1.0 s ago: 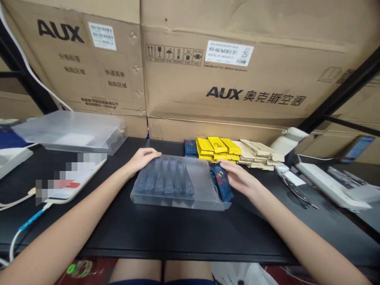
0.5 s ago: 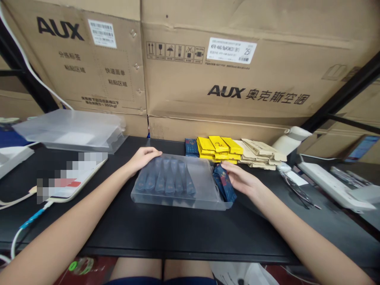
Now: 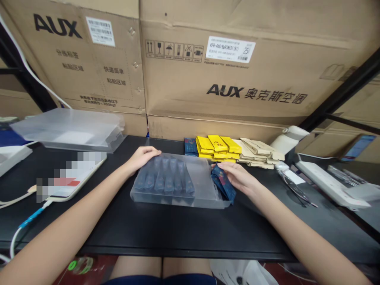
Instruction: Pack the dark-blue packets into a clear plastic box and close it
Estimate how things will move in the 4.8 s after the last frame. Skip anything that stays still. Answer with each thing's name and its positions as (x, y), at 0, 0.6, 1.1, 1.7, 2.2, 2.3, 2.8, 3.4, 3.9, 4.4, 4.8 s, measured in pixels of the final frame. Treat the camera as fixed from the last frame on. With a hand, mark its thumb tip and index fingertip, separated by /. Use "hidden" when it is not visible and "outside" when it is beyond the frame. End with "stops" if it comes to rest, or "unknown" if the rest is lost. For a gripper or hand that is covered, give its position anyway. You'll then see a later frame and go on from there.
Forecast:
dark-blue packet: (224, 184) (228, 185) (227, 187) (229, 189) (229, 190) (229, 188) (230, 186) (229, 188) (230, 192) (237, 196) (235, 191)
right hand: (216, 166)/(217, 167) (215, 162)/(217, 165) (217, 168)/(218, 171) (218, 168)/(220, 169) (219, 170)/(219, 165) (220, 170)/(217, 163) (219, 166)/(222, 163) (220, 167)/(227, 167) (224, 184)/(217, 169) (224, 189)/(217, 186) (222, 185)/(215, 181)

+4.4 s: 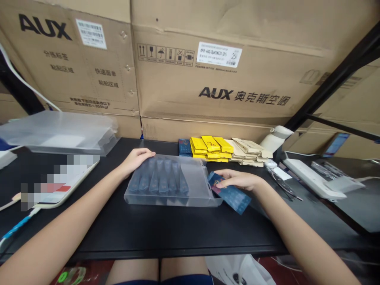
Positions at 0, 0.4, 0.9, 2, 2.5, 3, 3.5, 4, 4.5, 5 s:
clear plastic box: (171, 181) (171, 180) (172, 181) (176, 183) (177, 184) (181, 187) (184, 192) stops
dark-blue packet: (229, 192) (227, 189) (220, 192) (205, 178) (199, 180) (198, 182) (194, 187) stops
left hand: (156, 152)/(155, 157) (156, 153)/(155, 157) (157, 153)/(156, 157) (158, 153)/(157, 159) (160, 153)/(158, 159) (162, 155)/(160, 161) (165, 158)/(163, 164) stops
right hand: (217, 187)/(210, 184) (215, 183)/(209, 179) (218, 183)/(204, 173) (212, 183)/(205, 172) (213, 183)/(205, 174) (205, 194)/(194, 181) (203, 213)/(189, 175) (195, 209)/(195, 187) (200, 209)/(195, 188) (221, 182)/(209, 178)

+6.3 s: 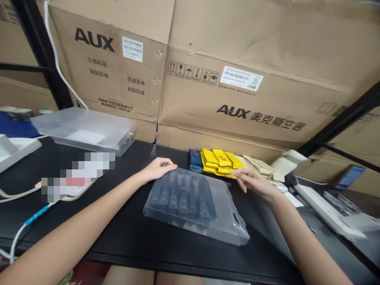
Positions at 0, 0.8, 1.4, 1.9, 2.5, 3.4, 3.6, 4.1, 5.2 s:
clear plastic box: (195, 205) (195, 205) (194, 205) (192, 203) (192, 204) (192, 204) (192, 203) (192, 204) (181, 191)
dark-blue packet: (196, 157) (194, 154) (211, 176) (220, 168) (225, 174) (229, 163) (227, 162) (220, 169) (239, 196)
left hand: (178, 166)/(176, 171) (178, 166)/(175, 171) (178, 165)/(175, 171) (178, 166)/(175, 171) (178, 165)/(175, 171) (178, 166)/(175, 171) (179, 166)/(175, 171) (179, 166)/(175, 172) (169, 161)/(166, 165)
right hand: (234, 174)/(230, 177) (195, 154)/(194, 155) (221, 165)/(221, 166) (223, 172)/(225, 170) (225, 167)/(219, 164) (223, 172)/(222, 165) (221, 174)/(219, 167) (218, 178)/(221, 167) (250, 195)/(242, 192)

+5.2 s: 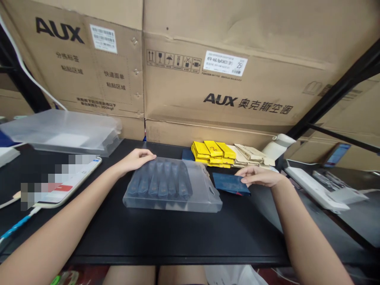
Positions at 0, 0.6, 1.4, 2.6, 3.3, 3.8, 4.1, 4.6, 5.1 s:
dark-blue packet: (230, 184) (216, 184) (200, 178) (191, 186) (189, 188) (188, 188) (187, 189) (192, 190) (189, 189)
right hand: (241, 182)/(234, 180) (224, 183)/(221, 180) (212, 180)/(207, 176) (199, 208)/(189, 182) (194, 204)/(190, 183) (192, 206)/(189, 184) (193, 207)/(188, 183) (201, 200)/(192, 185) (219, 168)/(220, 169)

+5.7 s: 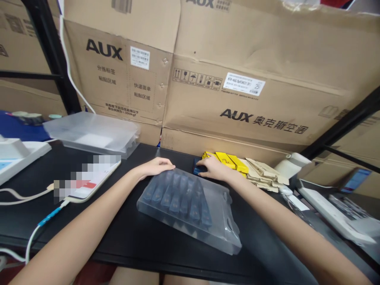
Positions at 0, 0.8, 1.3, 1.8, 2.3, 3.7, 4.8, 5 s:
clear plastic box: (189, 208) (188, 210) (186, 196) stops
dark-blue packet: (200, 166) (202, 162) (253, 173) (233, 188) (227, 176) (244, 214) (229, 207) (230, 209)
right hand: (199, 172)/(195, 167) (201, 164)/(194, 163) (265, 166)/(258, 164) (235, 173)/(236, 170) (233, 178)/(235, 167) (233, 203)/(230, 199) (224, 197)/(232, 195) (227, 201)/(227, 195)

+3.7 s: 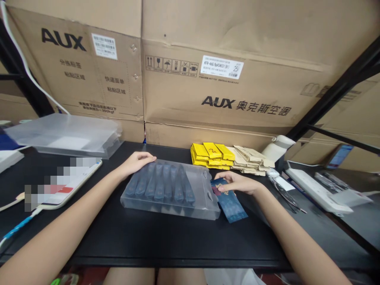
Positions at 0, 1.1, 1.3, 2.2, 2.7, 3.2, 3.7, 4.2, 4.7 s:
dark-blue packet: (229, 199) (214, 194) (215, 196) (212, 190) (210, 184) (205, 180) (205, 185) (202, 185) (199, 183)
right hand: (218, 190)/(216, 186) (209, 185)/(218, 183) (212, 189)/(213, 184) (213, 188)/(212, 181) (214, 193)/(222, 187) (209, 186)/(218, 183) (212, 185)/(227, 181) (209, 193)/(223, 185) (202, 194)/(203, 190)

